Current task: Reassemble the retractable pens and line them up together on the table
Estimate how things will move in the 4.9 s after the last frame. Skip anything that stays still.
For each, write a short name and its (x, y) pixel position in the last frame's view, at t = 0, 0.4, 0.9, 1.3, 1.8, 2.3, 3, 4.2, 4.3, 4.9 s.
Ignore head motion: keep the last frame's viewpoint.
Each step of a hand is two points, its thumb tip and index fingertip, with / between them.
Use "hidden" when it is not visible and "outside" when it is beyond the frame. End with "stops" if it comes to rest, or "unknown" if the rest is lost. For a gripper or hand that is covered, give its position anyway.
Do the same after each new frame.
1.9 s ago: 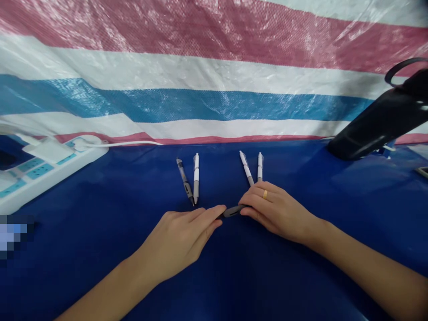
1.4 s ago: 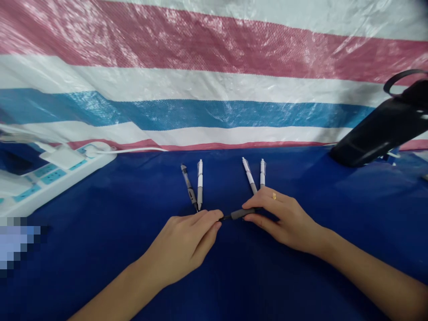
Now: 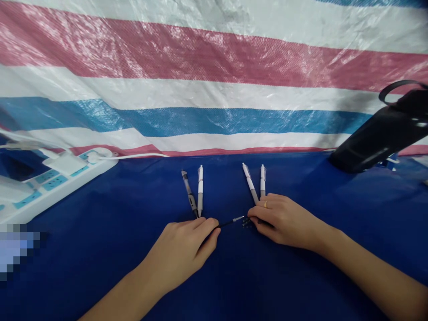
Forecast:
black retractable pen with grey grip: (226, 223) (226, 224) (230, 231) (227, 224) (226, 224) (226, 223) (229, 220) (232, 233) stops
left hand: (215, 233)/(219, 228) (215, 234)/(219, 230) (221, 240)/(223, 236) (219, 232)/(221, 228) (218, 233)/(222, 229) (217, 232)/(221, 228) (216, 231)/(220, 226) (223, 246)/(230, 227) stops
right hand: (257, 221)/(253, 223) (259, 219)/(254, 219) (256, 230)/(251, 231) (260, 213)/(250, 209) (276, 196)/(268, 205) (274, 187)/(265, 196) (258, 209)/(248, 203) (251, 235)/(243, 233) (248, 238)/(240, 227) (250, 238)/(241, 230)

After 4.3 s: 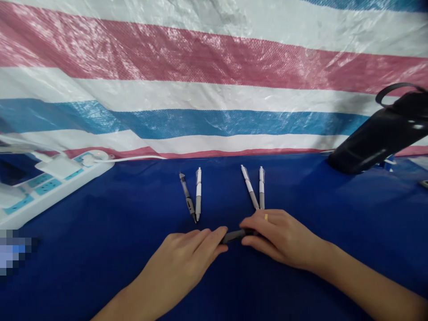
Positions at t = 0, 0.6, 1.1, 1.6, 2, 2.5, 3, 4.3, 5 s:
black retractable pen with grey grip: (230, 236) (231, 239) (230, 239) (232, 240) (230, 240) (234, 241) (230, 232) (246, 189) (242, 192)
left hand: (221, 249)/(227, 231) (222, 250)/(228, 232) (224, 250)/(226, 234) (224, 252)/(226, 237) (223, 251)/(226, 238) (222, 253)/(228, 236) (216, 242)/(220, 228) (206, 225)/(207, 210) (209, 229)/(211, 221)
right hand: (248, 243)/(239, 231) (250, 243)/(240, 235) (247, 245)/(242, 235) (250, 245)/(244, 236) (247, 250)/(244, 237) (249, 245)/(250, 240) (251, 235)/(253, 230) (259, 205)/(270, 213) (253, 212)/(264, 215)

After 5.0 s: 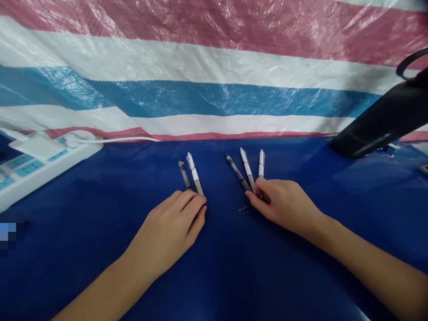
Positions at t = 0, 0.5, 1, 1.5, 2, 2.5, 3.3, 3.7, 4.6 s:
black retractable pen with grey grip: (187, 183) (195, 189) (192, 190) (191, 198) (200, 215) (210, 233) (225, 222) stops
left hand: (204, 211)/(206, 203) (207, 221)/(215, 213) (197, 214)/(210, 209) (206, 216)/(215, 207) (202, 223)/(223, 207) (220, 243)/(236, 226) (219, 234)/(220, 222) stops
right hand: (250, 194)/(261, 198) (250, 194)/(251, 193) (250, 195)/(250, 193) (250, 195)/(250, 194) (244, 221)/(241, 208) (241, 241)/(246, 234) (244, 226)/(241, 220) (241, 225)/(241, 212) (242, 224)/(241, 217)

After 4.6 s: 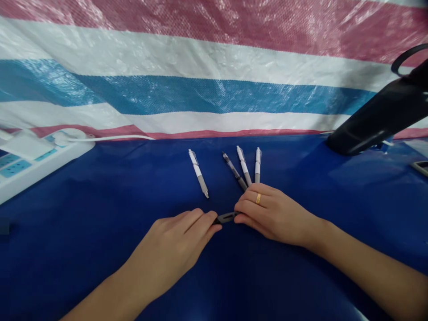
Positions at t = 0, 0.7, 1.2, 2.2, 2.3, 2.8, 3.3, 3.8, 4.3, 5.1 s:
black retractable pen with grey grip: (221, 218) (221, 218) (212, 211) (206, 204) (209, 206) (214, 208) stops
left hand: (214, 231)/(214, 219) (212, 229)/(213, 220) (204, 221)/(207, 217) (202, 214)/(204, 208) (203, 214)/(205, 211) (207, 219)/(206, 216) (208, 219)/(207, 216) (207, 220)/(207, 214) (206, 220)/(203, 222) (207, 222)/(205, 222)
right hand: (238, 222)/(237, 215) (246, 211)/(238, 213) (251, 209)/(249, 200) (250, 203)/(246, 202) (249, 206)/(245, 205) (248, 207)/(245, 209) (247, 207)/(244, 207) (246, 207)/(242, 205) (247, 204)/(245, 202) (246, 208)/(243, 206)

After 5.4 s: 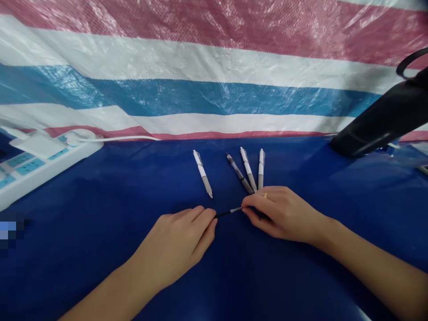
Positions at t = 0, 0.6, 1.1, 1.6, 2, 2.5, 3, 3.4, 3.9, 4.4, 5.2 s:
black retractable pen with grey grip: (222, 214) (222, 212) (223, 213) (222, 212) (219, 209) (222, 207) (228, 218) (226, 217) (224, 215) (226, 218) (228, 225)
left hand: (213, 225)/(213, 224) (213, 222)/(216, 215) (213, 224)/(218, 216) (212, 223)/(217, 214) (210, 219)/(214, 215) (211, 219)/(214, 212) (218, 232)/(225, 213) (218, 230)/(223, 214) (215, 228)/(220, 213) (216, 228)/(221, 213) (218, 234)/(226, 216)
right hand: (252, 212)/(246, 212) (260, 200)/(248, 194) (271, 186)/(261, 191) (261, 198)/(257, 192) (270, 185)/(267, 185) (259, 197)/(256, 194) (249, 223)/(237, 219) (247, 221)/(238, 219) (249, 217)/(237, 211) (247, 218)/(239, 213) (246, 227)/(253, 226)

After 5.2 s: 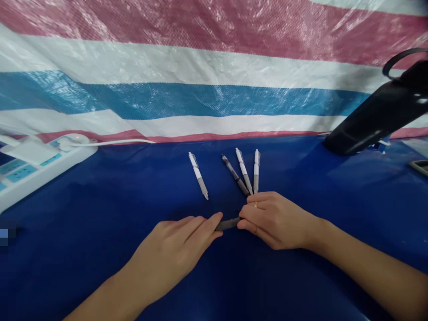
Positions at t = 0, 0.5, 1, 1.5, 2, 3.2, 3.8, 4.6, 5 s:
black retractable pen with grey grip: (223, 226) (223, 224) (224, 228) (222, 228) (223, 231) (223, 230) (222, 228) (220, 216) (220, 216)
left hand: (213, 236)/(221, 218) (214, 236)/(220, 217) (217, 239)/(222, 220) (219, 241)/(215, 230) (218, 239)/(214, 231) (217, 241)/(215, 230) (214, 237)/(216, 225) (208, 220)/(204, 208) (207, 220)/(205, 205)
right hand: (241, 228)/(249, 226) (238, 233)/(240, 219) (239, 234)/(244, 226) (239, 231)/(244, 227) (239, 238)/(243, 226) (240, 239)/(252, 233) (242, 237)/(251, 230) (243, 230)/(251, 225) (241, 228)/(248, 223)

